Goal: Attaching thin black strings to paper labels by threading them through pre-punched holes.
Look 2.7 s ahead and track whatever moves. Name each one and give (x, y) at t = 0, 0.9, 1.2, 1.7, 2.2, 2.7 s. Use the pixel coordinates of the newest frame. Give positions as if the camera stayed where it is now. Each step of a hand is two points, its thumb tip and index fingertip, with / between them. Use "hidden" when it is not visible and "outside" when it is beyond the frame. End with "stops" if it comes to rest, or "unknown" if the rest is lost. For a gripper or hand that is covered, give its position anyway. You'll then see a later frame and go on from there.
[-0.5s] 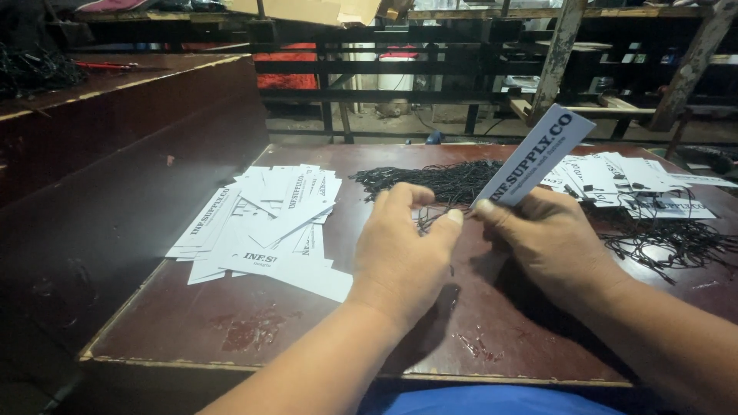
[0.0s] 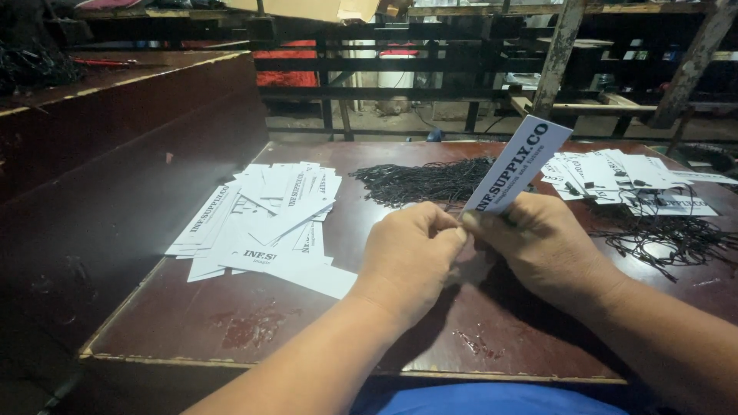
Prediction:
white printed paper label: (518, 166) (542, 154) (544, 155) (562, 138) (558, 151) (578, 158)
thin black string: (459, 222) (467, 218) (474, 214) (484, 217) (490, 220) (493, 223)
left hand: (459, 235)/(464, 244) (445, 227)/(441, 249) (449, 230)/(447, 252) (450, 240)/(456, 252) (447, 246)/(459, 256) (448, 240)/(454, 255)
right hand: (469, 221)/(465, 235) (501, 185)/(497, 201) (523, 170)/(517, 191) (529, 173)/(522, 182) (528, 192)/(547, 187) (565, 178)/(568, 179)

